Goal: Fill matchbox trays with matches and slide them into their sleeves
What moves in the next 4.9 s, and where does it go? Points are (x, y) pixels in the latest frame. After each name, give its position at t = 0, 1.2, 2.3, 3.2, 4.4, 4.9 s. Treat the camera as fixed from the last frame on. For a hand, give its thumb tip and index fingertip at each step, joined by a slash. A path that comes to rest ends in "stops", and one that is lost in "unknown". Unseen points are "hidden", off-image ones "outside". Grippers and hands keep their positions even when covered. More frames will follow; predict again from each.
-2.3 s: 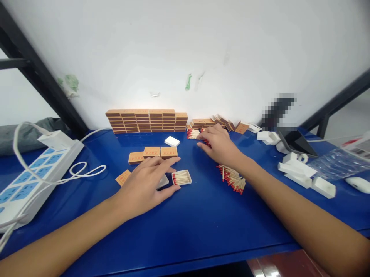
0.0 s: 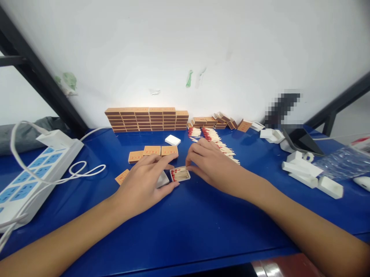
pinch of red-tipped matches: hidden (196, 141) (194, 148) (182, 171) (180, 173) hidden
right hand: (188, 166)/(188, 169) (201, 138)/(202, 139) (196, 148)/(197, 148) (186, 168)/(189, 172) (186, 169)/(187, 172) (194, 146)/(193, 148)

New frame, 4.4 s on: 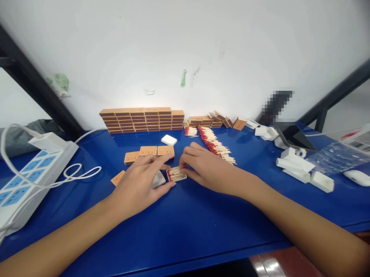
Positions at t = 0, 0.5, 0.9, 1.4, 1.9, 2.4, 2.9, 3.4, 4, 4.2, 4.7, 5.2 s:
pinch of red-tipped matches: hidden hidden (191, 137) (191, 140) (191, 142) (189, 144) (189, 144) (191, 144) (190, 144) (191, 144) (192, 146) (175, 172)
right hand: (182, 168)/(184, 172) (190, 145)/(189, 147) (195, 138)/(192, 138) (195, 139)/(194, 141) (198, 141)/(199, 143) (196, 144)/(198, 147) (193, 143)/(193, 145) (194, 142)/(196, 144) (193, 142)/(194, 144) (191, 145)/(192, 142) (193, 143)/(195, 146) (179, 168)/(180, 173)

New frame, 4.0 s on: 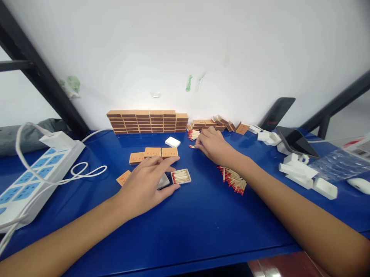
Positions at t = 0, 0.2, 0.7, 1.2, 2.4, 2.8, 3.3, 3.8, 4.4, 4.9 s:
white tray full of matches: (181, 177) (181, 177) (181, 177) (181, 177) (181, 177) (181, 177) (181, 177) (183, 181) (181, 178) (176, 165)
orange matchbox sleeve: (125, 178) (125, 178) (125, 178) (125, 178) (125, 178) (125, 178) (125, 178) (125, 178) (134, 180) (156, 169)
pinch of red-tipped matches: (194, 146) (194, 146) (195, 149) (179, 173) hidden hidden hidden hidden hidden hidden
left hand: (176, 183)/(180, 159) (176, 183)/(180, 158) (176, 182)/(180, 158) (176, 180)/(177, 156) (178, 186)/(182, 167) (175, 174)/(172, 158) (144, 157)/(137, 155) (142, 161)/(137, 152) (134, 187)/(133, 176) (159, 178)/(155, 170)
right hand: (196, 144)/(198, 147) (194, 147)/(195, 145) (196, 145)/(198, 149) (183, 170)/(184, 174) (177, 159)/(176, 153) (177, 158)/(176, 150) (182, 164)/(183, 160) (178, 196)/(173, 173) (188, 185)/(187, 175) (177, 177)/(183, 164)

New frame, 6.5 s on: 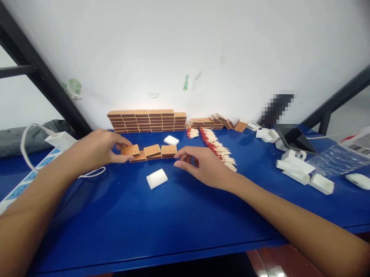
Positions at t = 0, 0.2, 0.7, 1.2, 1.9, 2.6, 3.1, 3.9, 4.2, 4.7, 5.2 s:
orange matchbox sleeve: (130, 151) (136, 155) (138, 152) stops
white matchbox tray: (157, 178) (157, 178) (157, 178) (157, 178) (163, 173) (167, 179) (168, 179) (171, 184) (173, 178) stops
pinch of red-tipped matches: hidden hidden hidden hidden hidden (194, 140) (189, 158) (190, 160) (190, 160) (190, 164) (174, 175)
left hand: (132, 157)/(130, 150) (140, 160)/(140, 150) (152, 161)/(152, 145) (157, 159)/(154, 142) (166, 184)/(166, 177) (167, 185)/(172, 168) (167, 184)/(166, 178) (167, 190)/(164, 182) (169, 185)/(166, 177) (169, 183)/(165, 175) (170, 181)/(166, 174)
right hand: (175, 163)/(177, 162) (178, 159)/(180, 157) (182, 156)/(183, 153) (180, 155)/(180, 148) (194, 140)/(192, 139) (197, 140)/(198, 143) (193, 156)/(194, 159) (194, 160)/(196, 161) (193, 159)/(194, 161) (194, 161)/(195, 165) (179, 172)/(180, 175)

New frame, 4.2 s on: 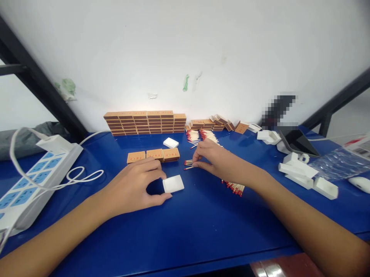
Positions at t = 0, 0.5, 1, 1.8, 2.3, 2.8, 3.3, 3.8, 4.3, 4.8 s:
pinch of red-tipped matches: (190, 164) (190, 169) (174, 181) hidden hidden hidden hidden hidden hidden hidden
red-tipped match: hidden hidden hidden (190, 164) (190, 165) (186, 167) (176, 184) hidden hidden hidden
red-tipped match: hidden hidden hidden (190, 161) (190, 161) (190, 161) (190, 162) (191, 162) (175, 183) hidden
right hand: (194, 163)/(195, 166) (194, 166)/(196, 170) (179, 178)/(181, 181) (195, 162)/(195, 165) (194, 162)/(195, 164) (190, 165)/(192, 168) (180, 176)/(180, 178) (194, 159)/(196, 164) (179, 179)/(180, 182) (198, 147)/(198, 148)

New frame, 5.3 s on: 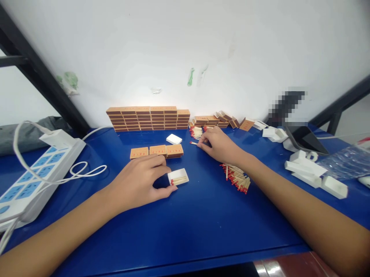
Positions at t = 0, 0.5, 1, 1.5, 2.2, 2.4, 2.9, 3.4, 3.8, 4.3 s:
red-tipped match: (195, 144) (183, 164) hidden hidden hidden hidden hidden hidden hidden hidden
red-tipped match: hidden hidden hidden (197, 139) (177, 174) (176, 174) hidden hidden hidden hidden
right hand: (198, 144)/(200, 146) (189, 160)/(192, 165) (190, 155)/(189, 155) (201, 140)/(202, 141) (181, 168)/(183, 170) (177, 173)/(179, 173) (201, 138)/(200, 137) (200, 142)/(203, 144) (202, 151)/(204, 152) (200, 150)/(203, 153)

